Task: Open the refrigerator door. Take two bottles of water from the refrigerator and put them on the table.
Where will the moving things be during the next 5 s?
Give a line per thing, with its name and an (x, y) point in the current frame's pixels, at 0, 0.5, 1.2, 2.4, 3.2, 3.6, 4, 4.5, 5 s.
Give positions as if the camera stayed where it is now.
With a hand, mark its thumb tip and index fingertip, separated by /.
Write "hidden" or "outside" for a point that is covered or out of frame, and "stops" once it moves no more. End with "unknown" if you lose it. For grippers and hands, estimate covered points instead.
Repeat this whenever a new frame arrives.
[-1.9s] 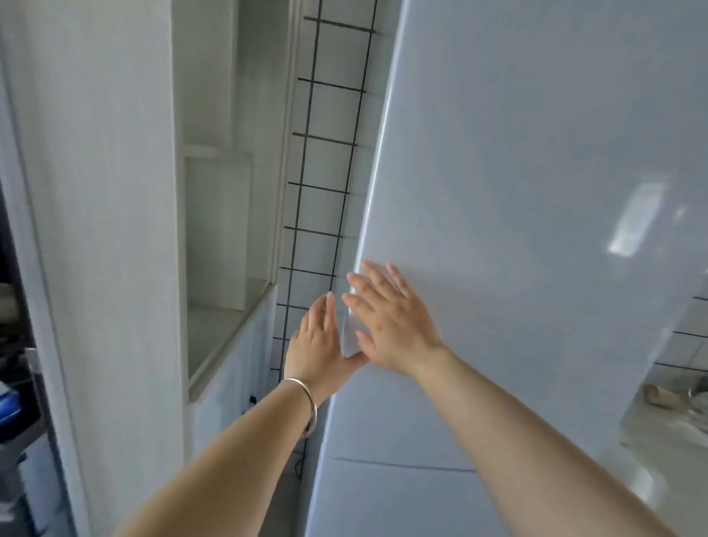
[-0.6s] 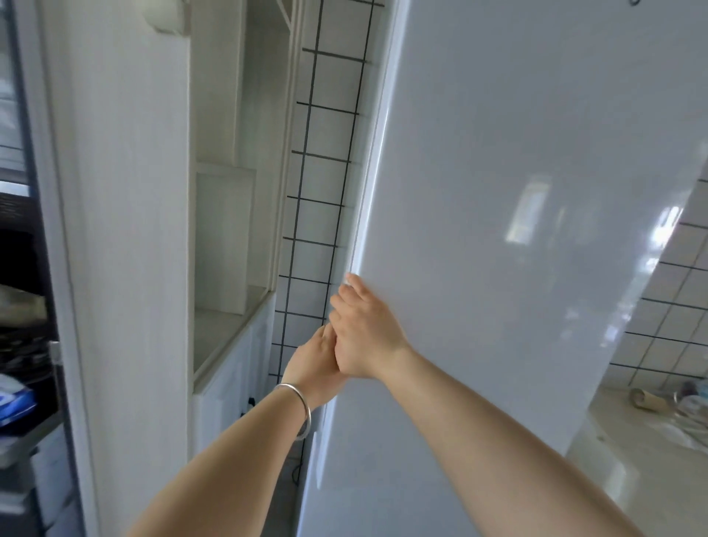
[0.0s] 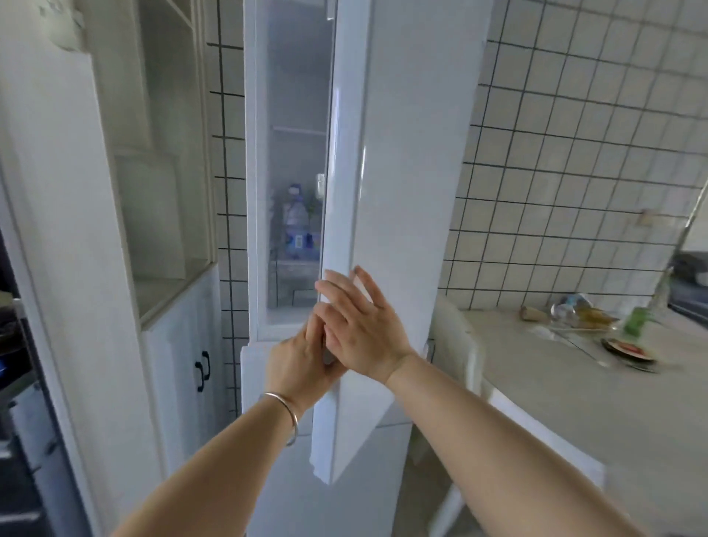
white refrigerator door: (393, 210) (532, 240) (547, 226) (412, 254) stops
blue-capped water bottle: (297, 227) (297, 227) (297, 227) (297, 227) (297, 227) (299, 224) (297, 224) (316, 215) (400, 288)
blue-capped water bottle: hidden (322, 228) (322, 228) (322, 228) (322, 228) (322, 227) (322, 225) (346, 223) (441, 301)
left hand: (349, 350)/(325, 322) (565, 437)/(560, 423) (632, 397)/(674, 376) (421, 325)/(426, 316) (308, 241)/(294, 233) (311, 229)/(296, 224) (309, 227)/(293, 228) (331, 217)/(312, 211) (416, 287)/(404, 279)
right hand: (328, 319)/(321, 305) (593, 367)/(610, 357) (684, 328)/outside (437, 302)/(443, 287) (315, 244)/(330, 232) (312, 236)/(324, 218) (307, 233)/(324, 219) (328, 224)/(350, 219) (424, 296)/(452, 290)

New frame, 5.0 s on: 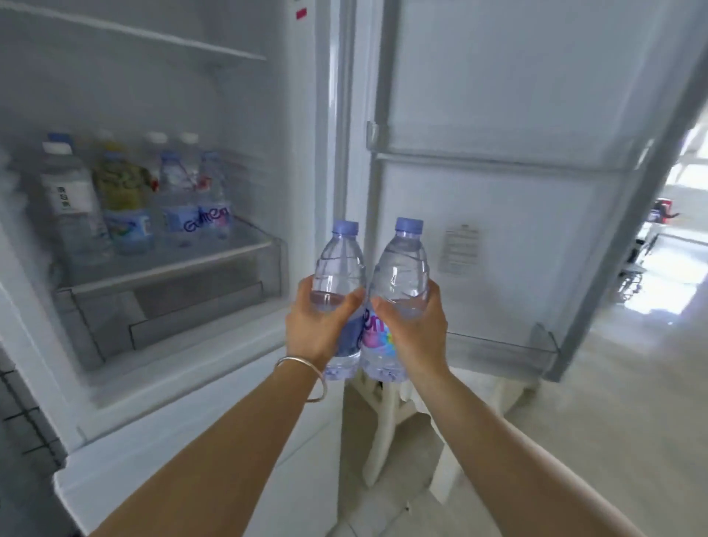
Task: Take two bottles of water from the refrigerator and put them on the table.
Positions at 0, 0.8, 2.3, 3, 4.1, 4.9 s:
blue-capped water bottle: (340, 297) outside (493, 246) (387, 251) (364, 258) (364, 258)
blue-capped water bottle: (396, 297) outside (508, 239) (396, 252) (377, 254) (377, 254)
left hand: (363, 289)/(333, 277) outside (500, 236)/(481, 244) (396, 251)/(383, 250) (374, 259)/(356, 257) (490, 256)/(471, 247)
right hand: (375, 298)/(406, 278) outside (509, 234)/(501, 237) (394, 256)/(395, 253) (384, 257)/(385, 253) (497, 252)/(486, 240)

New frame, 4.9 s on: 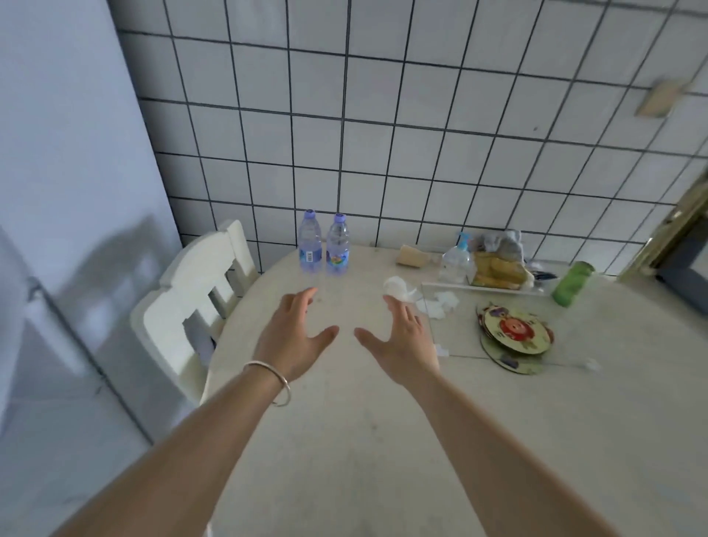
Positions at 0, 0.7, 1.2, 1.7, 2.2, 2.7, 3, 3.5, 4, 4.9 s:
left hand: (336, 326)/(314, 288) outside unknown
right hand: (357, 326)/(385, 291) outside unknown

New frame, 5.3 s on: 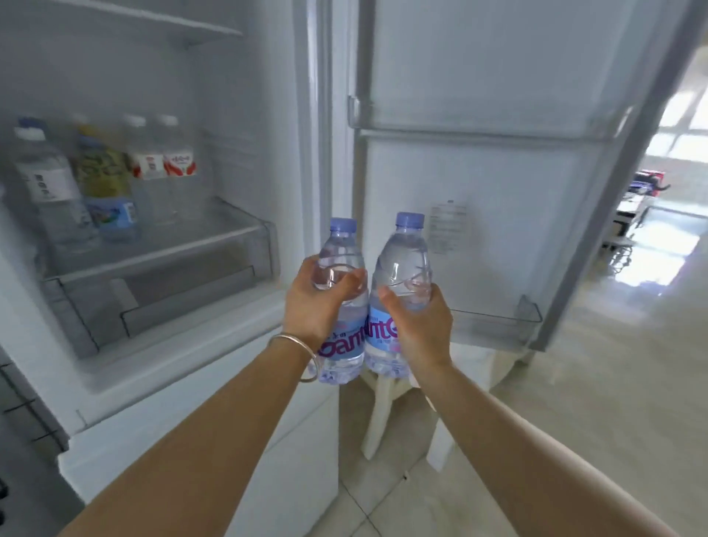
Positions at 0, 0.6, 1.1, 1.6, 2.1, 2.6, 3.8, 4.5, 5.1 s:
blue-capped water bottle: (341, 301) outside outside (636, 243) (535, 231) (442, 233) (382, 228) stops
blue-capped water bottle: (398, 296) outside outside (666, 248) (562, 223) (464, 220) (395, 224) stops
left hand: (362, 271)/(343, 261) outside outside (657, 225)/(637, 223) (551, 213)/(525, 217) (449, 218)/(431, 220) (390, 224)/(378, 222) (400, 227)/(380, 229) (468, 217)/(456, 216)
right hand: (376, 285)/(399, 285) outside outside (661, 233)/(664, 244) (558, 213)/(554, 223) (459, 215)/(460, 221) (390, 228)/(393, 223) (407, 225)/(406, 223) (479, 214)/(472, 211)

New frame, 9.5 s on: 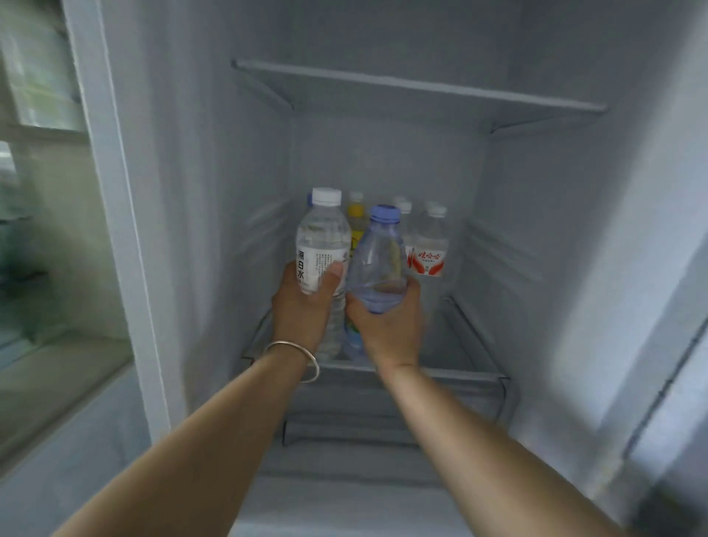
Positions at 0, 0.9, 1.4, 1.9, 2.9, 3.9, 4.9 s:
white-capped water bottle with white label: (322, 269) hidden hidden hidden outside (706, 447) outside
blue-capped water bottle: (377, 280) hidden hidden hidden outside outside outside

